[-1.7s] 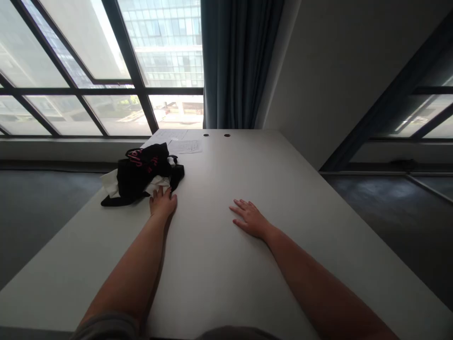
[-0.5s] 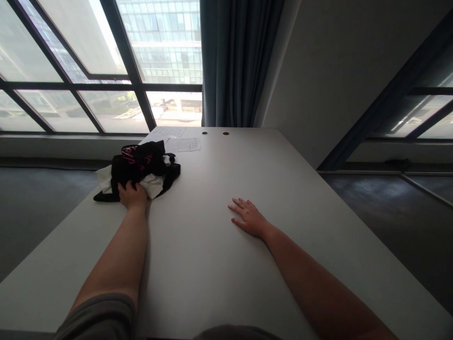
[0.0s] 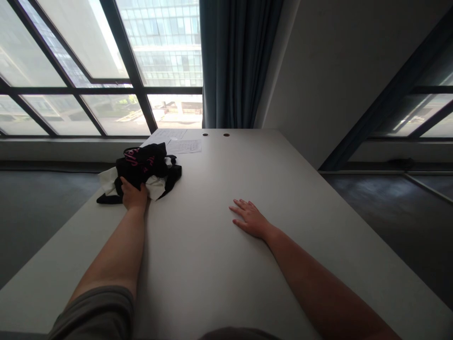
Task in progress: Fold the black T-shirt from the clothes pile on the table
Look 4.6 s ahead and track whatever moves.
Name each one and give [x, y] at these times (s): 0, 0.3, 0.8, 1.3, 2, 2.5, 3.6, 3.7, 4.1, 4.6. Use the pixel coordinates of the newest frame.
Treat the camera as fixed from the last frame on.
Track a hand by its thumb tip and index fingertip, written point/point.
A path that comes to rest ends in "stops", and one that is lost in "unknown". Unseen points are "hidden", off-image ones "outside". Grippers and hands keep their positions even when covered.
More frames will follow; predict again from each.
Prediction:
black T-shirt with pink lettering: [139, 164] [140, 164] [147, 164] [156, 168] [161, 172] [170, 182] [173, 176] [173, 175] [175, 178] [191, 190]
left hand: [143, 185]/[123, 179] [137, 184]/[133, 183] [157, 183]/[157, 180] [174, 190]/[176, 190] [155, 183]/[150, 173] [206, 212]/[212, 195] [183, 186]/[179, 175] [183, 185]/[181, 175] [188, 188]/[192, 183] [221, 212]/[212, 220]

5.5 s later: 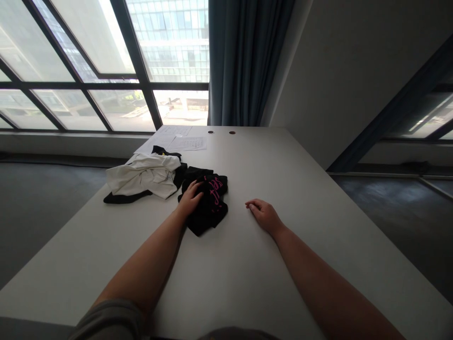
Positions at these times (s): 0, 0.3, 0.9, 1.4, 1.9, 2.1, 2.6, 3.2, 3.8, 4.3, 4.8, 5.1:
black T-shirt with pink lettering: [206, 199] [226, 209] [228, 214] [228, 215] [228, 215] [227, 215] [228, 214] [228, 213] [229, 206] [231, 208] stops
left hand: [202, 192]/[204, 182] [225, 213]/[229, 203] [220, 208]/[220, 196] [219, 206]/[220, 203] [218, 207]/[218, 204] [218, 207]/[219, 204] [218, 207]/[219, 204] [218, 203]/[217, 202] [203, 190]/[202, 191] [223, 207]/[224, 206] [226, 219]/[226, 216] [223, 208]/[225, 209]
right hand: [250, 205]/[245, 205] [250, 206]/[246, 195] [243, 206]/[246, 190] [253, 200]/[247, 196] [253, 203]/[252, 193] [252, 203]/[250, 202] [252, 203]/[247, 200] [255, 200]/[260, 185] unknown

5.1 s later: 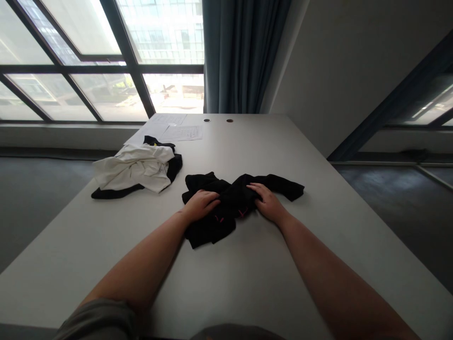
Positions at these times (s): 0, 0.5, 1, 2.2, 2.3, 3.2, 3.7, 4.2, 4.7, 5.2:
left hand: [219, 201]/[222, 202] [195, 178]/[198, 183] [190, 174]/[190, 178] [214, 196]/[213, 181] [214, 195]/[212, 181] [210, 189]/[210, 183] [205, 185]/[209, 182] stops
right hand: [255, 197]/[246, 187] [269, 185]/[265, 187] [290, 179]/[289, 181] [245, 200]/[247, 181] [244, 201]/[246, 193] [246, 197]/[254, 200] stops

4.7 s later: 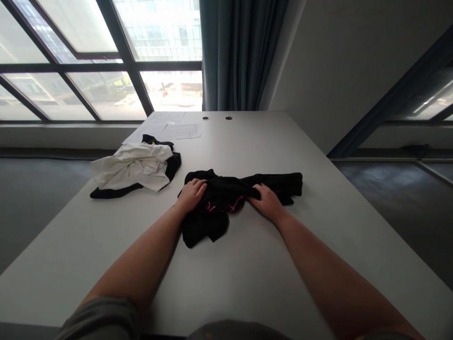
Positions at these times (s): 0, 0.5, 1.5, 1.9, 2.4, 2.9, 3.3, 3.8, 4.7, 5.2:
black T-shirt with pink lettering: [229, 195] [229, 194] [229, 195] [229, 195] [229, 195] [229, 195] [229, 198] [233, 199] [233, 214] [233, 199]
left hand: [205, 184]/[208, 181] [205, 185]/[208, 182] [206, 185]/[208, 182] [206, 185]/[208, 182] [206, 185]/[208, 182] [200, 181]/[205, 183] [200, 187]/[204, 186] [201, 214]/[203, 202] [228, 259]/[232, 254] [192, 219]/[199, 213]
right hand: [246, 195]/[251, 197] [246, 195]/[251, 197] [246, 195]/[251, 197] [245, 195]/[251, 197] [246, 195]/[251, 197] [251, 194]/[252, 193] [257, 201]/[256, 199] [268, 216]/[265, 201] [285, 206]/[279, 196] [288, 207]/[283, 197]

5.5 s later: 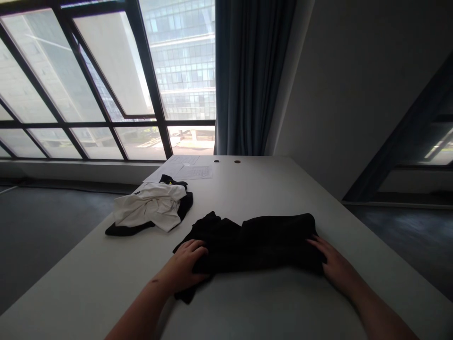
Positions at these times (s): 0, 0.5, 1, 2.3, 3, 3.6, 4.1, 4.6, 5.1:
black T-shirt with pink lettering: [244, 246] [245, 248] [244, 261] [239, 268] [247, 331] [242, 327] stops
left hand: [202, 274]/[209, 256] [200, 274]/[207, 266] [189, 258]/[201, 247] [211, 259]/[204, 277] [233, 281]/[235, 256] [218, 256]/[216, 259] [219, 261]/[216, 251] [222, 276]/[225, 267] [209, 249]/[204, 248]
right hand: [311, 254]/[306, 242] [321, 245]/[320, 243] unknown

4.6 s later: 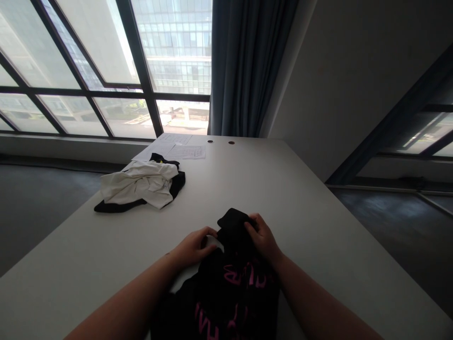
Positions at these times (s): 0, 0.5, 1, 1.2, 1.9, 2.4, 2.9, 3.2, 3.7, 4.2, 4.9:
left hand: [213, 246]/[216, 238] [201, 223]/[196, 223] [204, 228]/[200, 218] [207, 232]/[203, 226] [211, 242]/[214, 223] [223, 264]/[228, 244] [218, 240]/[225, 238] [214, 231]/[217, 235] [203, 223]/[204, 217] [216, 248]/[225, 227] [199, 228]/[203, 231]
right hand: [246, 222]/[247, 223] [239, 234]/[240, 250] [232, 241]/[231, 241] [232, 238]/[233, 239] [233, 242]/[225, 232] [236, 246]/[226, 238] [238, 237]/[239, 233] [241, 227]/[250, 229] [251, 218]/[255, 213] [237, 231]/[239, 227] [253, 218]/[263, 225]

